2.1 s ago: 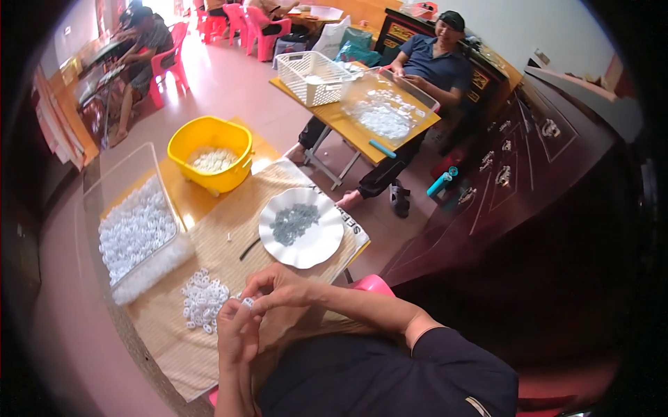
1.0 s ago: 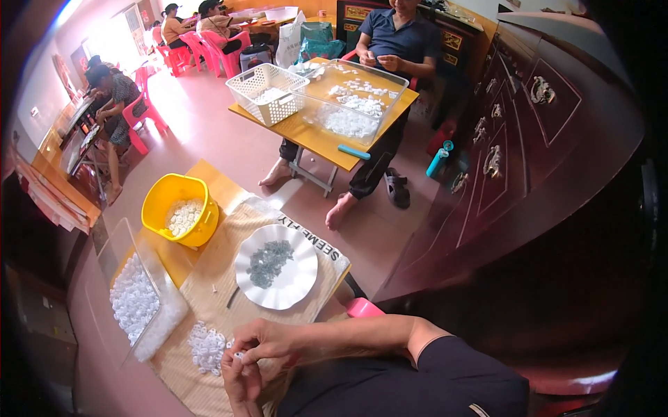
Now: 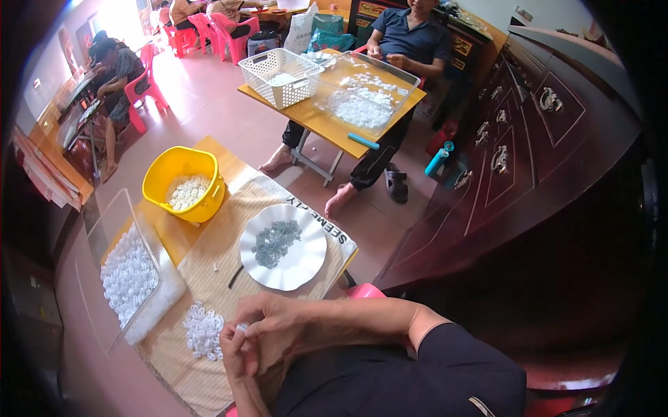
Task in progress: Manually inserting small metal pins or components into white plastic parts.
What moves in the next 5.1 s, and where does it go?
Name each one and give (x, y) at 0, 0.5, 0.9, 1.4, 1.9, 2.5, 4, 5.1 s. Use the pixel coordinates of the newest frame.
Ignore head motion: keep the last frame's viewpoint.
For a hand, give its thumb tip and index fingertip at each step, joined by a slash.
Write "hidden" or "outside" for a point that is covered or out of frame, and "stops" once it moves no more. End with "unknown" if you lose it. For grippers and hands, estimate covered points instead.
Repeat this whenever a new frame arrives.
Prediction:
white plastic cord lock: (242, 328) (242, 331) (243, 332) (250, 326) (235, 267) (204, 194) hidden hidden
left hand: (238, 331)/(241, 319) (240, 332)/(237, 333) (241, 334)/(238, 336) (244, 328)/(245, 329) (246, 323)/(249, 322) (249, 320)/(251, 319) (210, 322)/(213, 322) (248, 324)/(248, 323)
right hand: (250, 334)/(235, 328) (251, 337)/(237, 330) (251, 339)/(238, 331) (254, 332)/(247, 327) (238, 273)/(235, 264) (209, 197)/(207, 185) (259, 307)/(257, 305) (259, 328)/(255, 323)

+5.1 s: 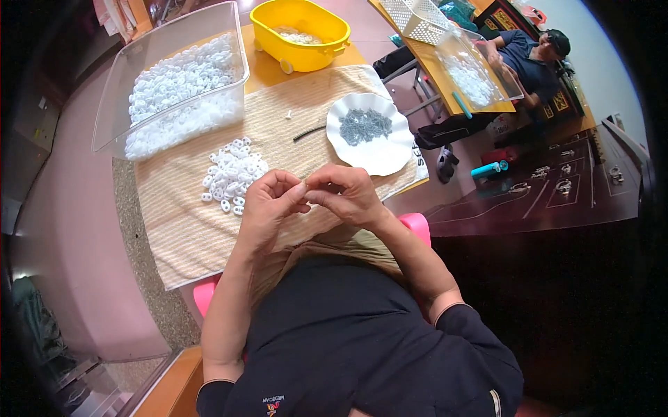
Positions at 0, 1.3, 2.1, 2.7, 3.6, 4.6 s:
left hand: (302, 184)/(300, 184) (259, 179)/(256, 173) (255, 174)/(256, 171) (259, 195)/(257, 184) (262, 193)/(264, 189) (262, 180)/(266, 173)

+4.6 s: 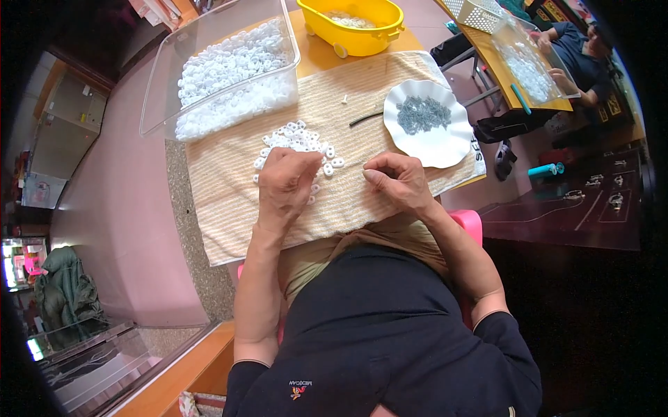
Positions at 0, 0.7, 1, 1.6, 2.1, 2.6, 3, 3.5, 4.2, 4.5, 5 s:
small white plastic plunger insert: hidden hidden (328, 162) (331, 163) (345, 170) (354, 177) (357, 181) stops
left hand: (315, 165)/(319, 158) (323, 164)/(323, 156) (327, 166)/(325, 158) (330, 168)/(330, 156) (341, 174)/(342, 165) (349, 180)/(352, 170) (354, 183)/(356, 174) stops

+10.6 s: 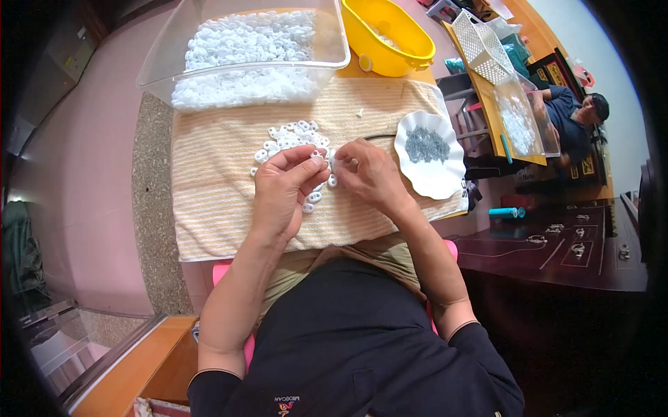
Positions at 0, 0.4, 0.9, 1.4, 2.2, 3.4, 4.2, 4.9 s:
small white plastic plunger insert: (316, 156) (319, 157) (326, 162) (332, 167) (332, 166) (334, 168) (340, 177) (345, 180)
white two-hole plastic housing: (333, 155) (346, 163) (353, 168) (357, 166) (356, 165) (353, 169) (361, 174) (360, 179)
left hand: (315, 161)/(314, 150) (318, 161)/(315, 152) (324, 166)/(322, 157) (331, 171)/(329, 162) (331, 170)/(331, 161) (333, 172)/(331, 163) (339, 179)/(338, 170) (345, 185)/(344, 176)
right hand: (341, 166)/(344, 158) (348, 168)/(347, 157) (353, 177)/(351, 160) (357, 176)/(354, 158) (372, 167)/(368, 159) (359, 175)/(355, 161) (361, 183)/(358, 166) (361, 188)/(356, 168)

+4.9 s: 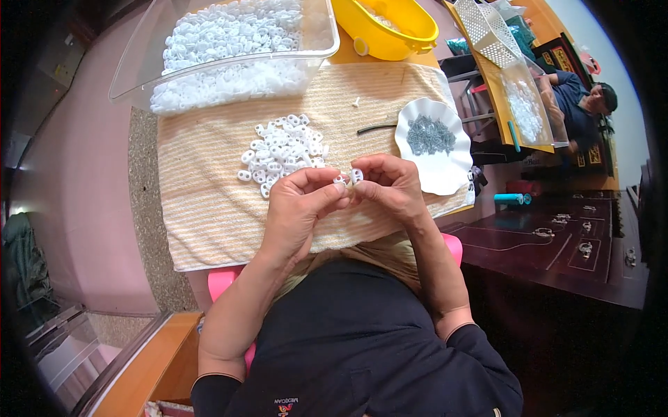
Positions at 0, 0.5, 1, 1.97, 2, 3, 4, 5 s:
small white plastic plunger insert: (340, 180) (341, 182) (342, 184) (345, 185) (346, 185) (354, 189) hidden hidden
white two-hole plastic housing: (357, 176) (357, 177) (356, 179) (355, 184) (355, 184) (360, 189) (364, 196) (384, 133)
left hand: (340, 186)/(338, 176) (340, 188)/(340, 177) (342, 187)/(342, 177) (345, 190)/(346, 181) (345, 190)/(347, 181) (349, 192)/(353, 184) (355, 198)/(350, 197) (346, 184)/(345, 186)
right hand: (358, 187)/(352, 165) (357, 189)/(353, 168) (356, 190)/(352, 169) (357, 194)/(350, 176) (357, 194)/(350, 176) (361, 199)/(354, 180) (366, 209)/(359, 186) (384, 139)/(381, 131)

